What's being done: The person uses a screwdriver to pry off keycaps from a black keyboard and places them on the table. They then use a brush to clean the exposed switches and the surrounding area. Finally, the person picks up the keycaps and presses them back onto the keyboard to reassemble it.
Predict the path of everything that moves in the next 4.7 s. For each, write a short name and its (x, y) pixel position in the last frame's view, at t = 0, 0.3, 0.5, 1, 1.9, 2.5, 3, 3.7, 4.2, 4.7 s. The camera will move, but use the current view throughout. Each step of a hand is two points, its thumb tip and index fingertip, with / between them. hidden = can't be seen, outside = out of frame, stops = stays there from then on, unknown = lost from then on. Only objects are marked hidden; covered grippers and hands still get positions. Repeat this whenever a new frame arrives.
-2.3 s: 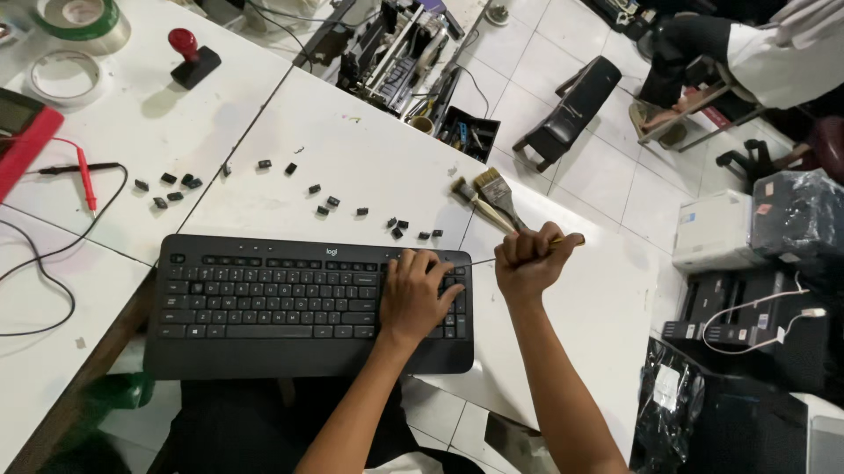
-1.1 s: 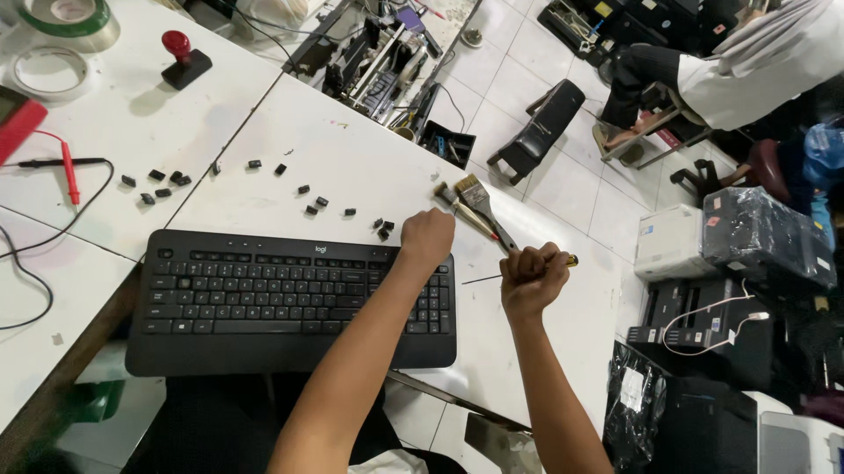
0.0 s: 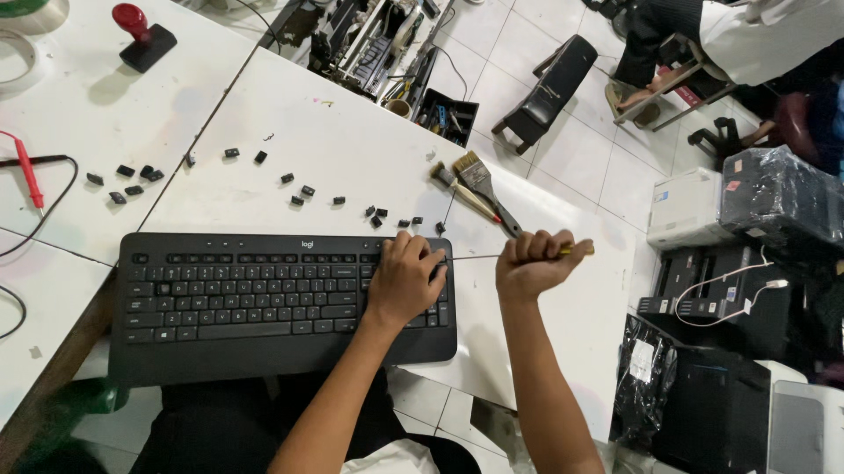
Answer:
yellow-handled screwdriver: (522, 254) (503, 254) (492, 237) (515, 230) (498, 256) (568, 295) (520, 286) (477, 298) (479, 294) (480, 291)
left hand: (445, 264)/(442, 256) (445, 264)/(437, 252) (442, 260)/(433, 249) (445, 265)/(438, 255) (448, 263)/(442, 258) (473, 251)/(474, 254) (416, 266)/(416, 250) (325, 299)/(306, 261) (344, 280)/(311, 255) (188, 267)/(165, 253)
right hand: (587, 242)/(551, 255) (560, 249)/(523, 260) (529, 218)/(507, 241) (572, 205)/(543, 230) (555, 254)/(516, 265) (638, 283)/(600, 300) (517, 265)/(526, 250) (467, 284)/(474, 269) stops

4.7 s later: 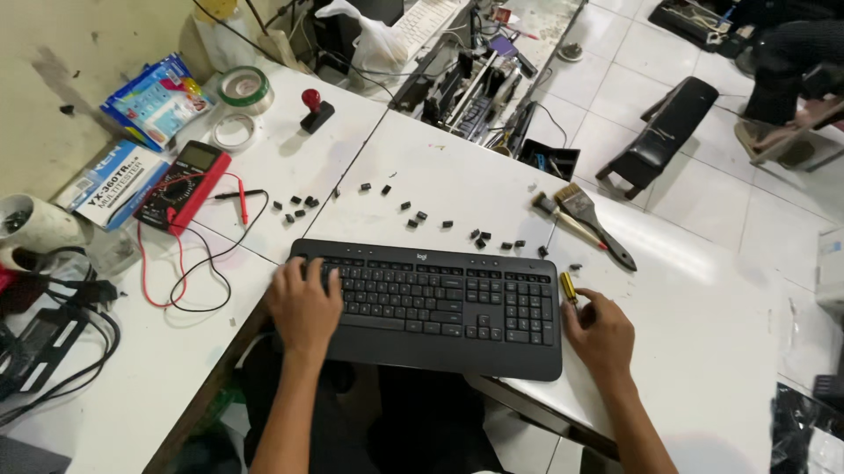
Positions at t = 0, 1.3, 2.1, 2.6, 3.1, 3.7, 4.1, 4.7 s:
left hand: (333, 274)/(319, 262) (318, 281)/(301, 259) (319, 283)/(306, 261) (312, 283)/(297, 255) (436, 314)/(415, 271) (431, 309)/(414, 272) (430, 308)/(413, 272) (453, 364)/(432, 298)
right hand: (566, 306)/(576, 292) (586, 316)/(590, 295) (573, 303)/(580, 293) (568, 301)/(575, 292) (573, 306)/(574, 291) (573, 301)/(573, 292) (585, 236)/(594, 222) (599, 247)/(613, 240)

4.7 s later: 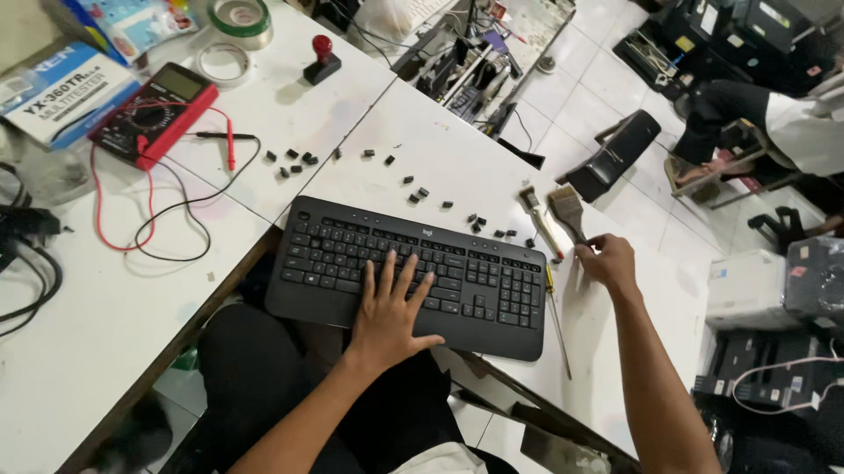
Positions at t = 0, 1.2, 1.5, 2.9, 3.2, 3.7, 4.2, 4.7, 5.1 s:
wide black-handled paintbrush: (575, 225) (278, 203) (298, 206) (538, 250) (557, 244) (555, 254) (549, 252) (536, 246) (534, 250)
left hand: (444, 343)/(431, 277) (401, 272)/(373, 244) (400, 275)/(376, 252) stops
right hand: (575, 248)/(585, 243) (286, 194)/(287, 188) (305, 198)/(302, 190) (545, 250)/(541, 235) (566, 243)/(561, 230) (564, 250)/(559, 237) (556, 250)/(547, 236) (546, 244)/(540, 229) (543, 248)/(533, 236)

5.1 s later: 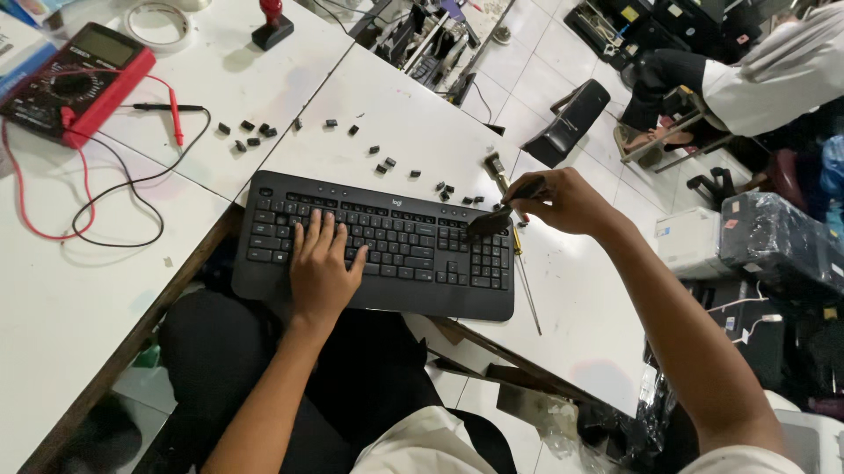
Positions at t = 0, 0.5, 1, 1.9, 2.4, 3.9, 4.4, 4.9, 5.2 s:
wide black-handled paintbrush: (505, 211) (533, 215) (469, 198) (286, 169) (259, 151) (526, 218) (509, 219) (364, 203) (298, 181)
left hand: (366, 247)/(344, 228) (363, 247)/(345, 227) (362, 247)/(344, 227) (351, 232)/(336, 217) (340, 232)/(341, 221) (339, 233)/(338, 222) (338, 233)/(339, 221) (329, 228)/(328, 213) (270, 221)/(247, 197)
right hand: (513, 209)/(503, 199) (516, 196)/(533, 206) (441, 176)/(459, 199) (267, 123)/(289, 164) (249, 105)/(266, 149) (530, 187)/(534, 223) (508, 186)/(504, 223) (352, 185)/(376, 220) (277, 146)/(308, 187)

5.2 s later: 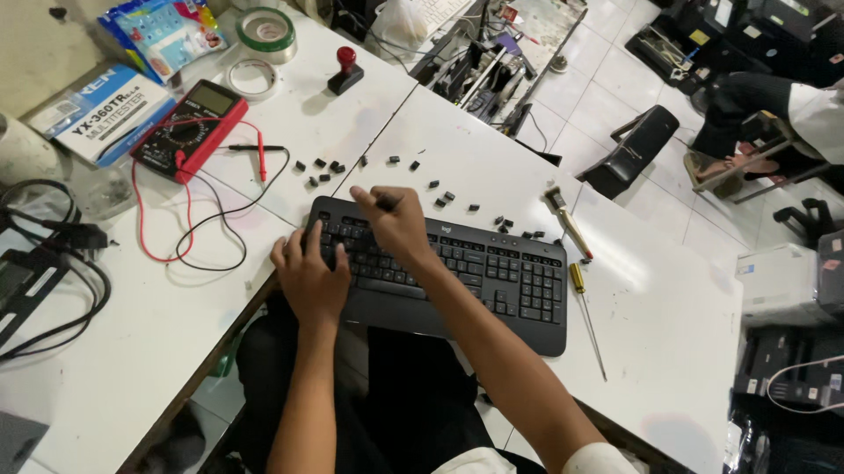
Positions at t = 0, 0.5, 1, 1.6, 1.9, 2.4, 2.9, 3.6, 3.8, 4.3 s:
wide black-handled paintbrush: (369, 216) (336, 196) (329, 190) (532, 237) (557, 246) (596, 256) (460, 249) (334, 219) (375, 213) (432, 232)
left hand: (338, 249)/(320, 227) (341, 245)/(309, 229) (336, 243)/(307, 224) (339, 240)/(311, 221) (337, 239)/(311, 220) (334, 238)/(303, 221) (333, 243)/(304, 224) (329, 246)/(301, 222) (339, 245)/(319, 217) (347, 245)/(325, 221)
right hand: (353, 184)/(377, 222) (326, 151)/(343, 191) (305, 146)/(318, 184) (527, 203)/(538, 238) (552, 212)/(561, 245) (589, 225)/(601, 261) (416, 262)/(417, 263) (312, 186)/(332, 219) (370, 171)/(384, 214) (419, 204)/(429, 240)

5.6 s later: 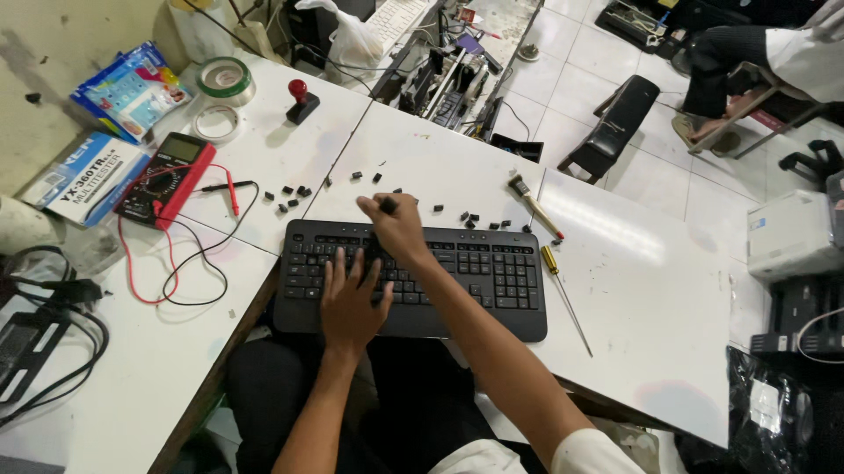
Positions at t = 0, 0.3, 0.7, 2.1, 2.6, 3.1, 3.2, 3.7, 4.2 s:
wide black-handled paintbrush: (380, 228) (311, 207) (308, 214) (548, 228) (543, 227) stops
right hand: (358, 202)/(379, 228) (284, 178)/(301, 207) (285, 184)/(299, 212) (541, 187)/(554, 222) (535, 187)/(551, 220) (529, 193)/(540, 225) (529, 193)/(539, 226) (524, 198)/(535, 233) (530, 193)/(542, 225)

